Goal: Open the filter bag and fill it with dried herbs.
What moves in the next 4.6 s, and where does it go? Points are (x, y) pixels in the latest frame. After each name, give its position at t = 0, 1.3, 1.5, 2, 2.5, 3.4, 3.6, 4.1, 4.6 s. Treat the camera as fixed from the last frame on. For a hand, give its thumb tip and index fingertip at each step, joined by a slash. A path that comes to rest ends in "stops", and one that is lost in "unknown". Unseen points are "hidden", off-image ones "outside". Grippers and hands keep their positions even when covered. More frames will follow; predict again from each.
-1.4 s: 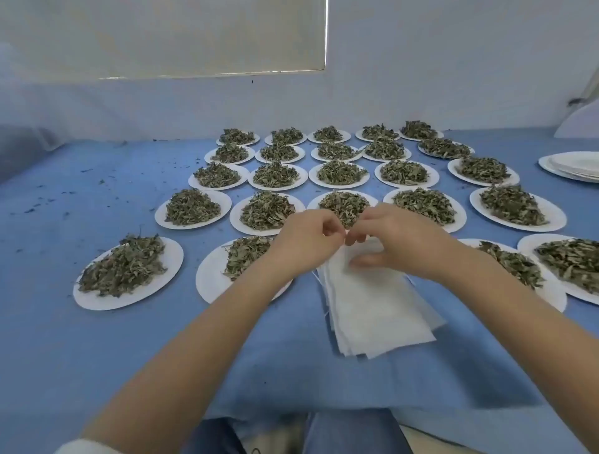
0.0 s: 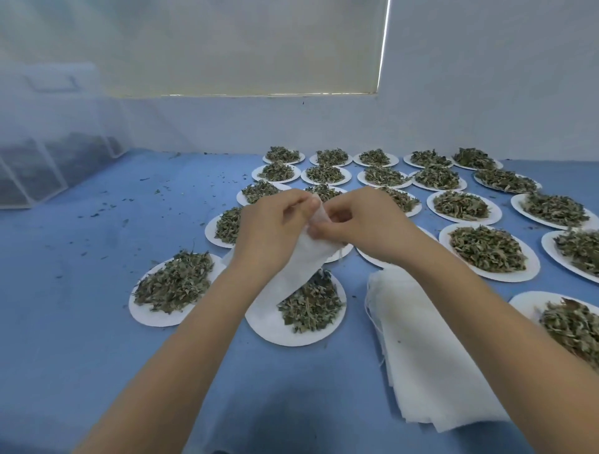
white filter bag: (299, 257) (263, 219) (290, 219) (255, 272) (254, 275) (260, 266) (261, 270) (259, 277) (250, 280)
left hand: (315, 197)/(323, 206) (282, 228)/(290, 178) (286, 237)/(292, 184) (248, 280)/(254, 247) (243, 288)/(249, 256) (271, 275)/(260, 247) (274, 282)/(264, 256) (269, 291)/(258, 262) (257, 292)/(249, 261)
right hand: (307, 224)/(322, 236) (307, 193)/(284, 197) (305, 186)/(279, 207) (289, 260)/(289, 257) (279, 267)/(273, 266) (265, 265)/(258, 276) (270, 266)/(261, 254) (278, 283)/(278, 258) (279, 274)/(276, 269)

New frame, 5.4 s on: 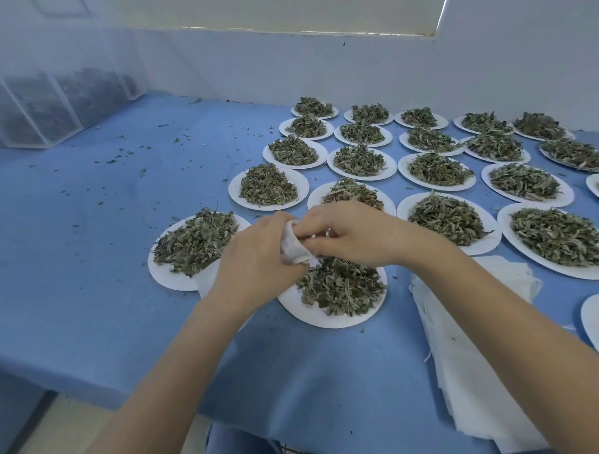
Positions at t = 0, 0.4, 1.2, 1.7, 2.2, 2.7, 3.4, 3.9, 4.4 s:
left hand: (310, 255)/(299, 230) (308, 255)/(294, 232) (300, 259)/(293, 235) (297, 258)/(289, 235) (305, 254)/(298, 223) (308, 251)/(299, 222) (311, 253)/(303, 236) (298, 268)/(296, 235) (309, 259)/(303, 227)
right hand: (302, 245)/(306, 255) (292, 246)/(284, 236) (322, 254)/(329, 234) (318, 237)/(314, 235) (303, 243)/(293, 236) (308, 242)/(297, 216) (304, 238)/(297, 216) (318, 270)/(315, 253) (311, 223)/(309, 217)

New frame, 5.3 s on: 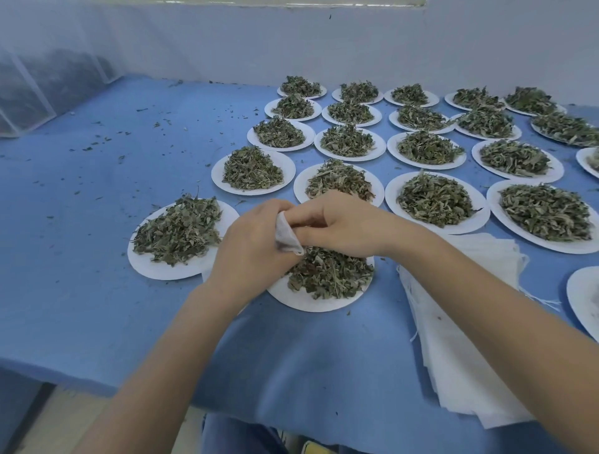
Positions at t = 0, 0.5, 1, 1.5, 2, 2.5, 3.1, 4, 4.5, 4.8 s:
white filter bag: (285, 235) (286, 235) (277, 234) (288, 235) (281, 228) (286, 230) (295, 234) (265, 234) (285, 236) (285, 229)
left hand: (296, 244)/(296, 214) (295, 250)/(292, 227) (285, 247)/(281, 223) (291, 247)/(283, 231) (295, 242)/(292, 214) (302, 236)/(298, 214) (321, 247)/(310, 202) (273, 251)/(266, 218) (287, 253)/(286, 217) (298, 246)/(290, 214)
right hand: (286, 236)/(279, 250) (315, 257)/(317, 231) (313, 221)/(311, 218) (285, 226)/(273, 225) (298, 226)/(299, 205) (312, 247)/(276, 229) (298, 227)/(290, 237) (303, 263)/(292, 252) (304, 233)/(291, 229) (298, 233)/(272, 211)

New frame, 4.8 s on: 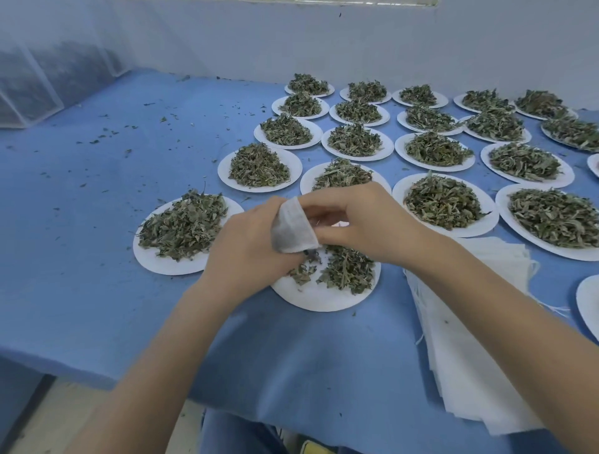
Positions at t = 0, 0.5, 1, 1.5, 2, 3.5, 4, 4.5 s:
white filter bag: (292, 227) (299, 235) (298, 240) (292, 240) (296, 239) (270, 232) (276, 236) (283, 238)
pile of dried herbs: (342, 267) (342, 267) (339, 260) (326, 240) (314, 268) (314, 268) (313, 267) (322, 231)
left hand: (305, 244)/(297, 212) (305, 244)/(305, 225) (298, 251)/(296, 234) (296, 252)/(292, 227) (307, 253)/(292, 232) (277, 243)/(277, 221) (287, 248)/(283, 224) (289, 253)/(286, 221)
right hand: (305, 232)/(280, 209) (303, 238)/(304, 254) (332, 288)/(330, 235) (327, 234)/(321, 222) (299, 239)/(290, 244) (323, 225)/(297, 214) (318, 274)/(307, 240) (323, 222)/(323, 221)

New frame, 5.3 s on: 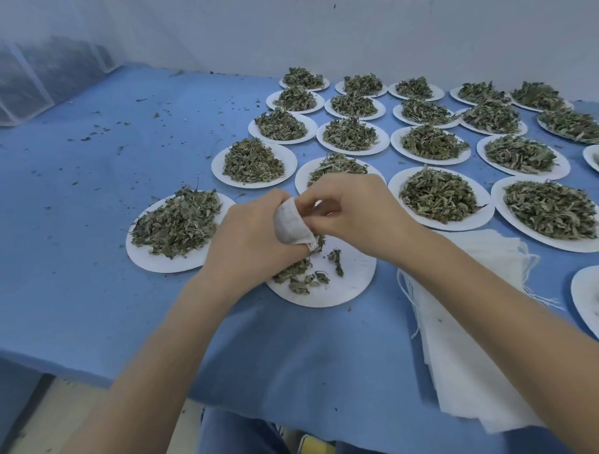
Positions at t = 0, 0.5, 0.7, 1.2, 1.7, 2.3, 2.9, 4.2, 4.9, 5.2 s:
white filter bag: (291, 225) (285, 225) (288, 230) (264, 223) (243, 221) (229, 212) (245, 227) (288, 233) (276, 232) (262, 222)
pile of dried herbs: (304, 271) (304, 271) (304, 271) (304, 271) (299, 271) (300, 269) (313, 262) (331, 271) stops
left hand: (307, 244)/(296, 215) (300, 240)/(294, 211) (305, 242)/(297, 219) (273, 246)/(263, 198) (253, 242)/(242, 202) (237, 233)/(226, 193) (255, 249)/(247, 210) (300, 244)/(294, 225) (277, 250)/(275, 219) (268, 240)/(258, 216)
right hand: (303, 224)/(291, 213) (288, 234)/(273, 224) (293, 224)/(276, 225) (282, 211)/(273, 195) (278, 241)/(284, 230) (282, 282)/(268, 256) (294, 266)/(283, 252) (291, 235)/(279, 247) (345, 244)/(312, 239) (317, 236)/(273, 227)

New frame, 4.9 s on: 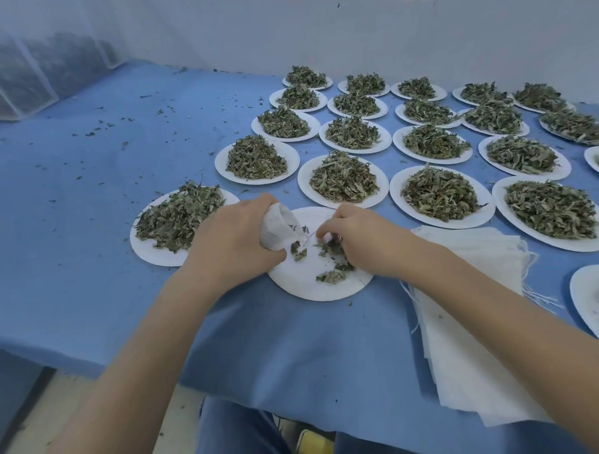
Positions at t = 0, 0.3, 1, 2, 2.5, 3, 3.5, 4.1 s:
white filter bag: (279, 227) (265, 217) (268, 220) (292, 240) (283, 223) (263, 214) (261, 219) (287, 226)
pile of dried herbs: (332, 260) (332, 260) (328, 267) (335, 284) (335, 284) (335, 284) (308, 269) hidden
left hand: (280, 245)/(279, 214) (271, 235)/(261, 211) (271, 240)/(269, 213) (297, 249)/(287, 220) (311, 236)/(293, 204) (282, 223)/(272, 206) (277, 229)/(269, 214) (318, 233)/(299, 207)
right hand: (347, 241)/(315, 235) (319, 233)/(276, 222) (319, 267)/(307, 234) (298, 227)/(288, 230) (301, 220)/(282, 214) (316, 234)/(305, 219) (308, 275)/(291, 271) (286, 216)/(271, 208)

